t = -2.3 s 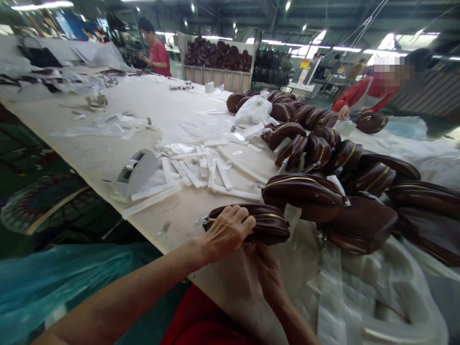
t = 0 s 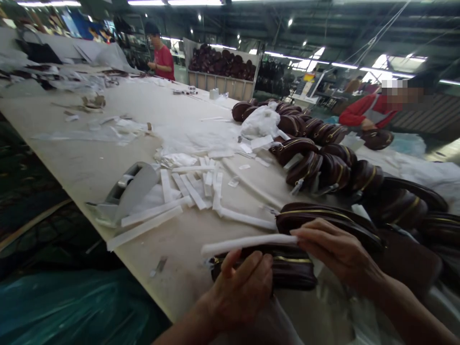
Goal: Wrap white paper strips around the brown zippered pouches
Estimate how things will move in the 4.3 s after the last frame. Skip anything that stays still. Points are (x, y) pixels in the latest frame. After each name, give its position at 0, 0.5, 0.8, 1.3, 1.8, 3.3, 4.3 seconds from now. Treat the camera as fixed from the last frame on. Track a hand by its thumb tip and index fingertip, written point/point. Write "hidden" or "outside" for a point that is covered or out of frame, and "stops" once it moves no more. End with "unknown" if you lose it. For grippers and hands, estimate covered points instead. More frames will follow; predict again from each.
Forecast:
brown zippered pouch: (266, 268) (274, 278) (279, 280) (276, 274) (275, 273) (300, 296) (305, 322)
brown zippered pouch: (329, 222) (329, 222) (329, 222) (329, 222) (341, 214) (364, 195) (364, 195)
narrow white paper strip: (250, 241) (264, 253) (265, 259) (269, 254) (268, 260) (296, 251) (295, 268)
white wrapping sleeve: (280, 321) outside outside (293, 333) hidden outside outside
left hand: (266, 280)/(272, 272) (265, 281)/(267, 256) (275, 285)/(277, 264) (274, 271)/(270, 266) (274, 273)/(269, 271) (296, 269)/(293, 257) (310, 292)/(297, 277)
right hand: (301, 243)/(288, 236) (322, 269)/(304, 260) (319, 274)/(300, 267) (326, 267)/(311, 254) (351, 205)/(352, 194) (372, 286)/(373, 264) (365, 321)/(354, 329)

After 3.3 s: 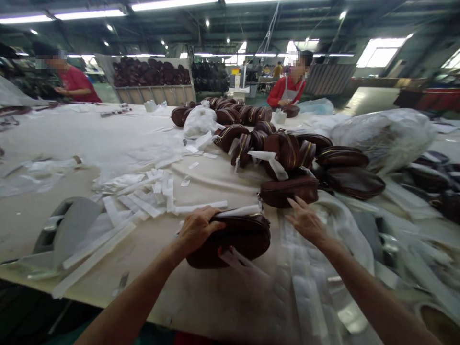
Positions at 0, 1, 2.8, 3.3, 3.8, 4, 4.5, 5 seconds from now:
brown zippered pouch: (229, 240) (234, 254) (234, 266) (222, 239) (229, 248) stops
narrow white paper strip: (231, 213) (238, 225) (243, 239) hidden hidden hidden hidden hidden
white wrapping sleeve: (244, 266) (250, 286) (223, 290) (241, 263) (245, 260) (234, 260) (218, 259) (223, 257)
left hand: (220, 223)/(222, 217) (231, 232)/(229, 229) (228, 248)/(229, 238) (222, 213)/(218, 210) (229, 219)/(224, 224) (228, 220)/(223, 224) (228, 220)/(222, 225) (225, 216)/(227, 217)
right hand: (287, 213)/(285, 198) (288, 237)/(285, 246) unknown

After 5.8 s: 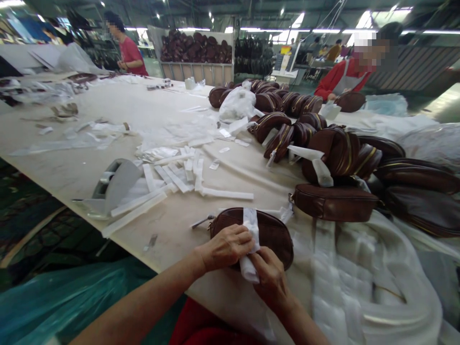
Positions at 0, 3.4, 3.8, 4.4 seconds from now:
wide translucent white strip: hidden hidden (303, 311) (261, 274)
left hand: (253, 252)/(254, 249) (239, 261)/(254, 257) (241, 258)/(252, 252) (240, 264)/(253, 256)

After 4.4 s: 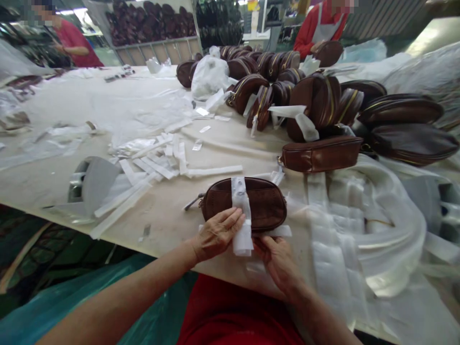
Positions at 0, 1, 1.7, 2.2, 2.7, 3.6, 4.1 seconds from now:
wide translucent white strip: (257, 233) (244, 231) stops
white wrapping sleeve: (241, 225) (242, 217) (242, 213) (240, 213) (241, 213) (241, 206) (242, 209)
left hand: (235, 229)/(247, 219) (239, 233)/(245, 220) (239, 233)/(245, 222) (238, 232)/(245, 225) (238, 232)/(245, 224) (245, 216)/(246, 205) (246, 216)/(248, 203)
right hand: (258, 236)/(260, 239) (262, 243)/(250, 232) (254, 281)/(239, 271) (239, 297)/(231, 301) (248, 263)/(239, 269) (236, 192)/(240, 198) (256, 182)/(256, 182)

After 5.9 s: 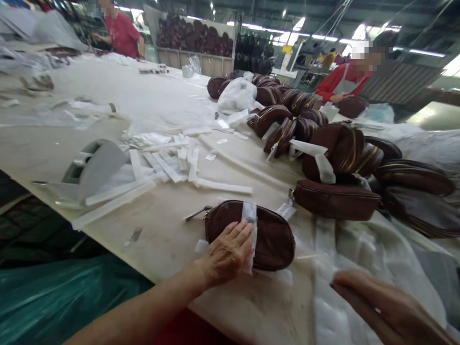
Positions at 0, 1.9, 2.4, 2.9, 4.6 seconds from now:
brown zippered pouch: (249, 236) (281, 252) hidden hidden hidden
brown zippered pouch: (336, 200) (336, 200) (336, 200) (335, 195) (244, 260)
white wrapping sleeve: (249, 240) (277, 248) hidden hidden hidden
right hand: (342, 305)/(336, 301) (291, 258)/(306, 252) unknown

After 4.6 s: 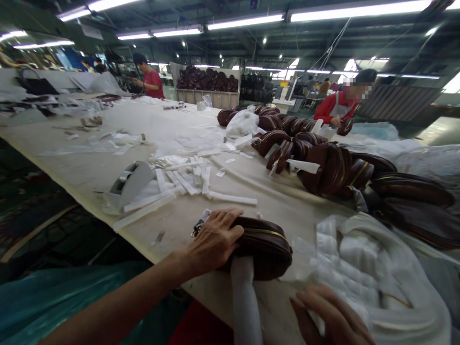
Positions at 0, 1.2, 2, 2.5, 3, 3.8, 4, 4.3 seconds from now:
brown zippered pouch: (248, 247) (236, 248) (243, 251) (254, 251) (250, 253) (246, 251) (245, 250) (242, 252)
narrow white paper strip: (232, 198) (245, 180) (243, 239) (249, 242) (251, 246) (247, 245) stops
small translucent wrapping piece: hidden hidden hidden (322, 248) (304, 248) (304, 227) (304, 227) (293, 225)
left hand: (238, 239)/(241, 235) (241, 253)/(240, 245) (245, 251)/(246, 239) (250, 249)/(249, 232) (247, 251)/(248, 236) stops
right hand: (291, 300)/(291, 281) (259, 201)/(255, 198) (270, 248)/(256, 241) (282, 246)/(270, 228) (305, 252)/(311, 263) unknown

